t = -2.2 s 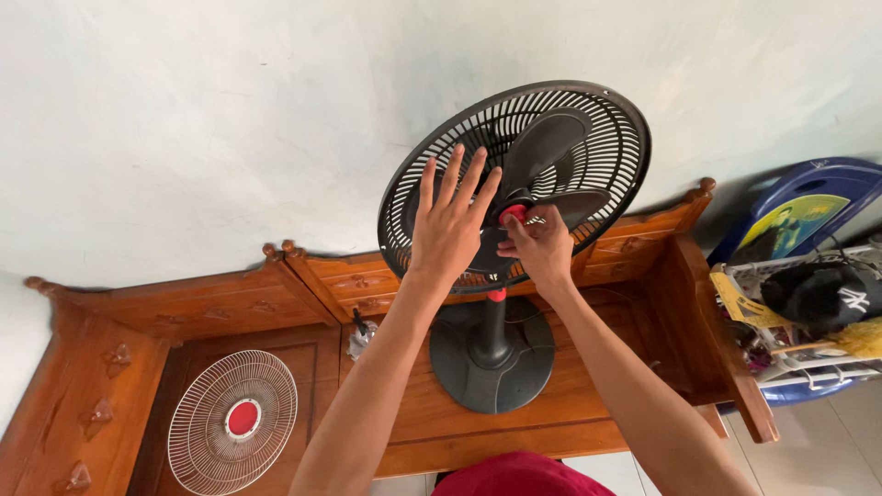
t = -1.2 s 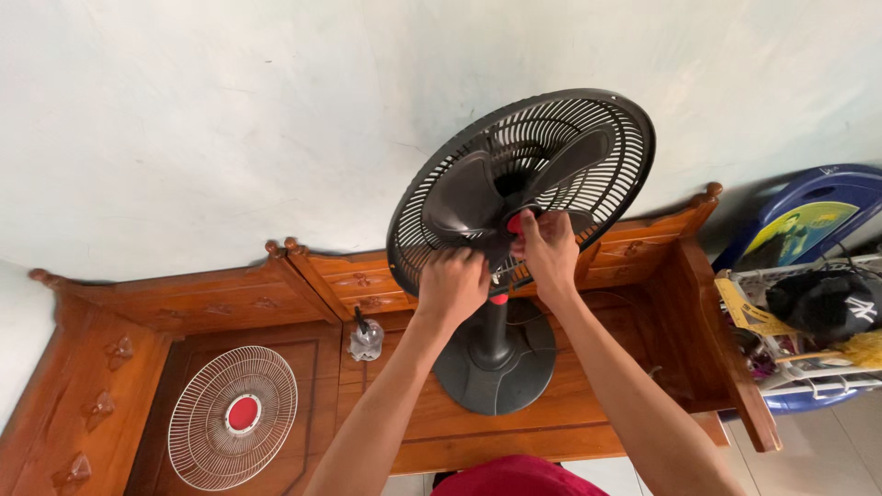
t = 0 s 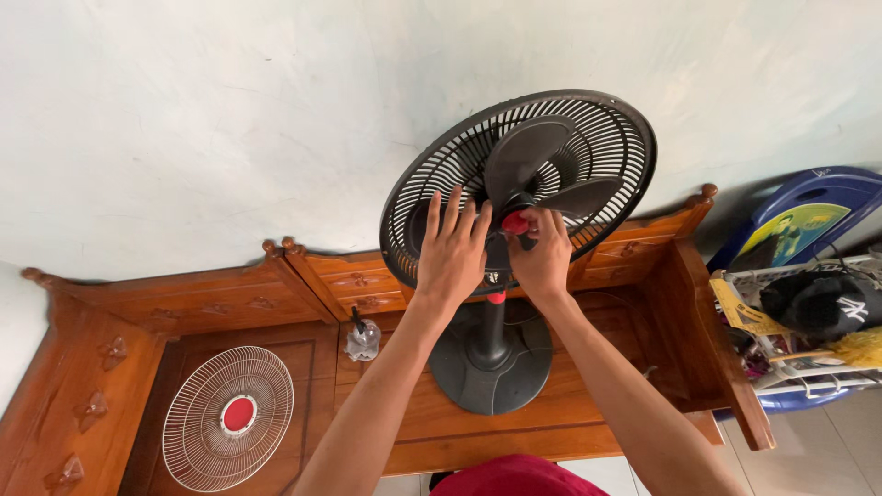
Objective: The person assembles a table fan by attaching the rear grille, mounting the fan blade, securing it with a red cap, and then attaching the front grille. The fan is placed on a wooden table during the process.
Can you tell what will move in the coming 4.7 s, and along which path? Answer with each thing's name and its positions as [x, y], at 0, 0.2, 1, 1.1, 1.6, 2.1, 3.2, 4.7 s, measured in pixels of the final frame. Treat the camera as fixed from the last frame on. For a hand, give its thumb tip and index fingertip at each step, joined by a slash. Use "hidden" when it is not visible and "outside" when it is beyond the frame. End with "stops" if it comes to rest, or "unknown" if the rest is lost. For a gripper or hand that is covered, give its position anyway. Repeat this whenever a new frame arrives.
black three-bladed fan propeller: [510, 201] [507, 199] [512, 196] [510, 197] [507, 199] [503, 199] [494, 192] [504, 193]
red blade cap: [515, 223] [515, 221] [516, 221] [516, 220] [516, 217] [515, 217] [499, 214] [504, 216]
left hand: [480, 246]/[485, 203] [478, 249]/[482, 204] [483, 237]/[489, 198] [489, 238]/[495, 212] [474, 262]/[484, 268] [456, 250]/[461, 251] [509, 207]/[517, 230] [512, 213]/[517, 238]
right hand: [506, 230]/[524, 213] [511, 222]/[535, 213] [504, 226]/[526, 212] [508, 219]/[531, 213] [505, 223]/[528, 215] [503, 225]/[522, 214] [538, 208]/[528, 180] [554, 243]/[547, 201]

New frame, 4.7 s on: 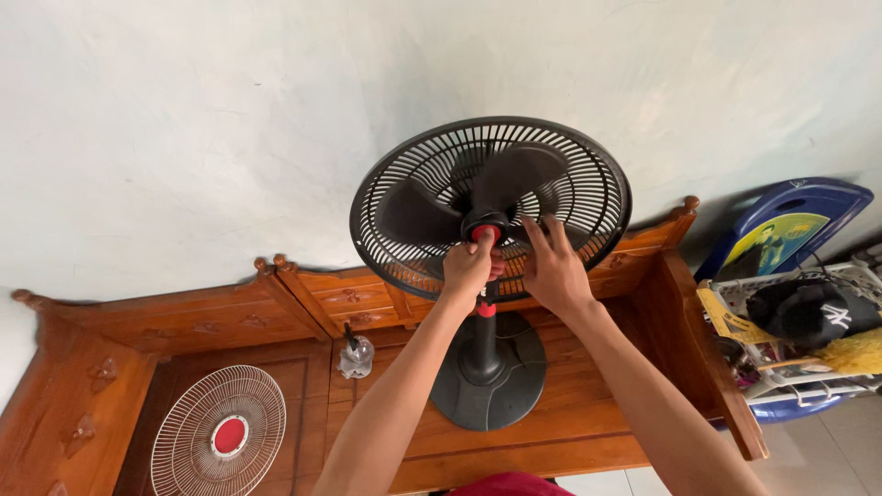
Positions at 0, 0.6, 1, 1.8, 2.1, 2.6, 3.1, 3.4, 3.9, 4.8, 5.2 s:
left hand: [491, 232]/[498, 255] [489, 230]/[499, 254] [495, 234]/[497, 261] [427, 243]/[442, 248] [433, 236]/[445, 246] [443, 219]/[446, 226] [450, 207]/[447, 216] [484, 235]/[458, 239] [498, 230]/[496, 260] stops
right hand: [532, 259]/[524, 219] [532, 253]/[520, 208] [515, 250]/[517, 250] [486, 230]/[483, 241] [497, 228]/[477, 246] [488, 233]/[495, 250] [481, 229]/[488, 251] [507, 227]/[505, 216] [521, 242]/[517, 232] [525, 222]/[512, 213] [524, 248]/[523, 246]

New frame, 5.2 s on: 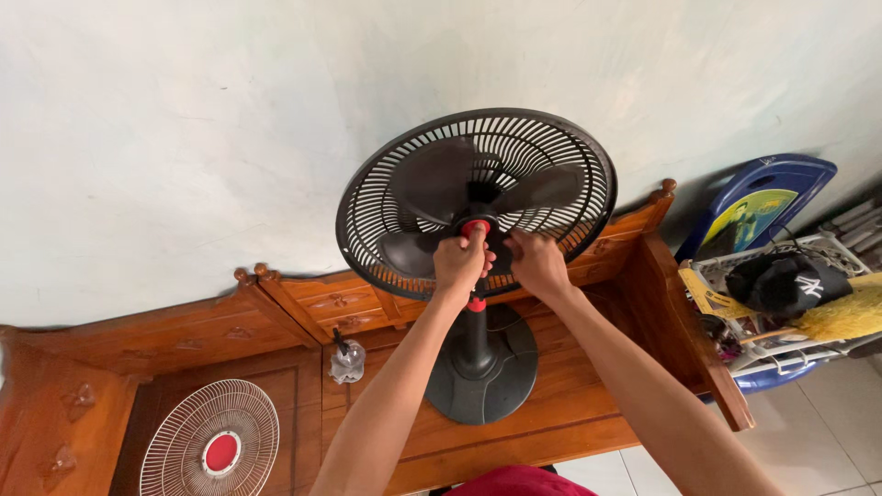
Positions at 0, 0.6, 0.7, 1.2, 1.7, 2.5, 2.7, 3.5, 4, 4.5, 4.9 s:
left hand: [484, 225]/[489, 251] [494, 227]/[492, 257] [494, 228]/[492, 257] [494, 223]/[494, 253] [490, 224]/[486, 256] [490, 229]/[481, 256] [495, 231]/[482, 253] [439, 219]/[437, 229] [446, 211]/[441, 224] [444, 226]/[433, 202] [453, 233]/[447, 214]
right hand: [513, 240]/[511, 237] [534, 220]/[525, 207] [539, 230]/[530, 216] [516, 222]/[511, 213] [533, 227]/[521, 214] [525, 223]/[508, 200] [531, 236]/[524, 215] [478, 223]/[479, 243] [477, 229]/[489, 251] [479, 227]/[492, 233] [486, 219]/[477, 234]

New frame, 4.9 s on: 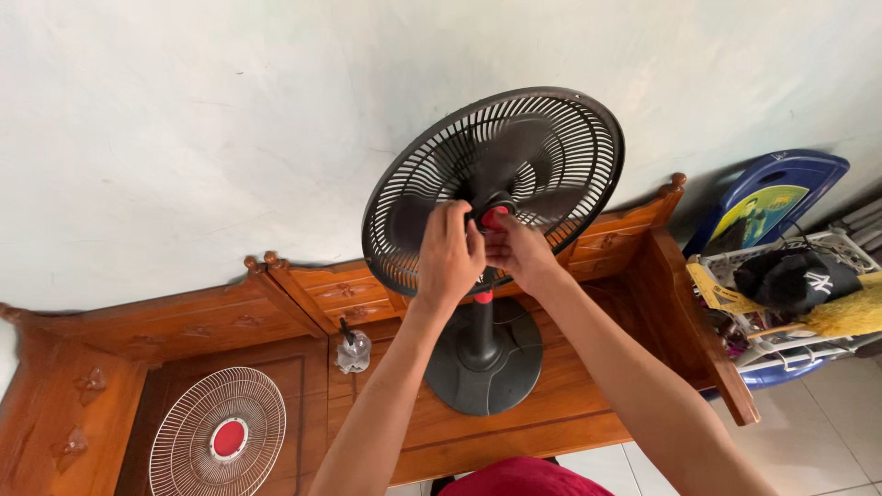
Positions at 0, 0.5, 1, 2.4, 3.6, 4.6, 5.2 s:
black three-bladed fan propeller: [492, 198] [491, 196] [486, 198] [493, 204] [472, 245] stops
red blade cap: [495, 218] [497, 214] [495, 214] [496, 220] [474, 262] stops
left hand: [468, 224]/[464, 205] [467, 231]/[466, 217] [432, 215]/[407, 179] [421, 265]/[430, 222] [297, 400]/[300, 389] outside outside
right hand: [499, 211]/[489, 226] [506, 205]/[490, 224] [501, 208]/[489, 221] [508, 219]/[482, 251] [380, 301]/[378, 315] [258, 416]/[254, 413] [266, 402]/[267, 397]

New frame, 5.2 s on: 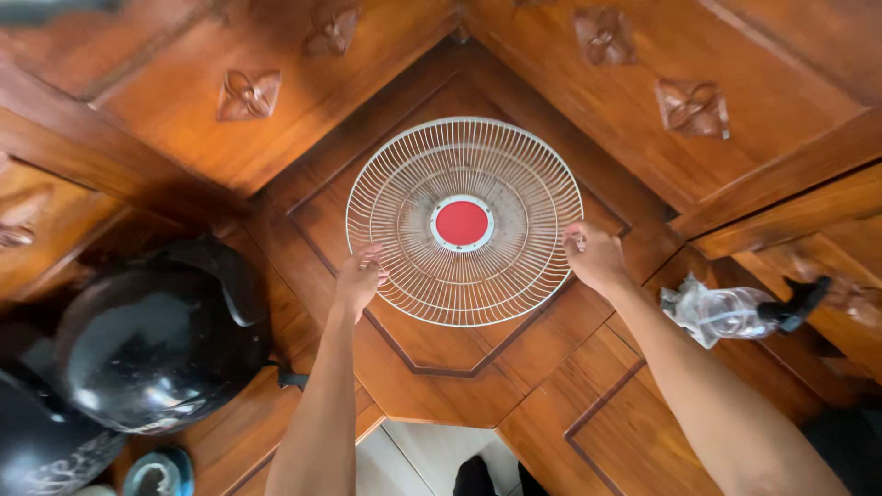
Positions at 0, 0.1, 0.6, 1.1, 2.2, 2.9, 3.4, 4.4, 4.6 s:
white wire front grille with red badge: [462, 223] [474, 229] outside hidden hidden hidden hidden hidden hidden
left hand: [376, 262]/[382, 248] [370, 264]/[379, 245] [581, 126]/[569, 236] unknown
right hand: [568, 239]/[569, 231] [586, 238]/[586, 238] outside unknown

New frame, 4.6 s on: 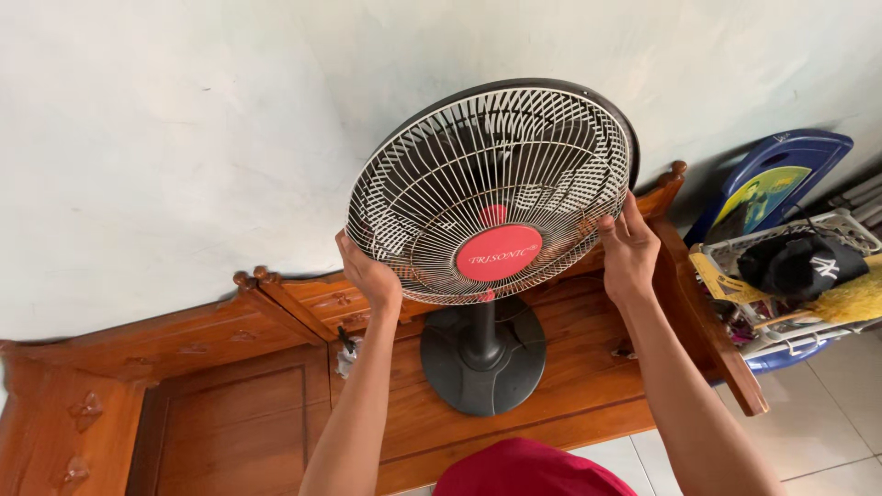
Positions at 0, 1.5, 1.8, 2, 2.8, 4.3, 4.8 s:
white wire front grille with red badge: [492, 211] [481, 213] [480, 213] [480, 213] [476, 213] [472, 211] [468, 203]
left hand: [344, 240]/[363, 224] [333, 243]/[346, 221] [333, 245]/[347, 226] [334, 242]/[347, 223] [329, 240]/[347, 236] [326, 237]/[346, 231] [325, 234]/[345, 219]
right hand: [601, 215]/[620, 185] [595, 220]/[613, 192] [594, 219]/[612, 190] [594, 221]/[611, 192] [591, 219]/[610, 189] [573, 257]/[589, 219] [569, 258]/[592, 223]

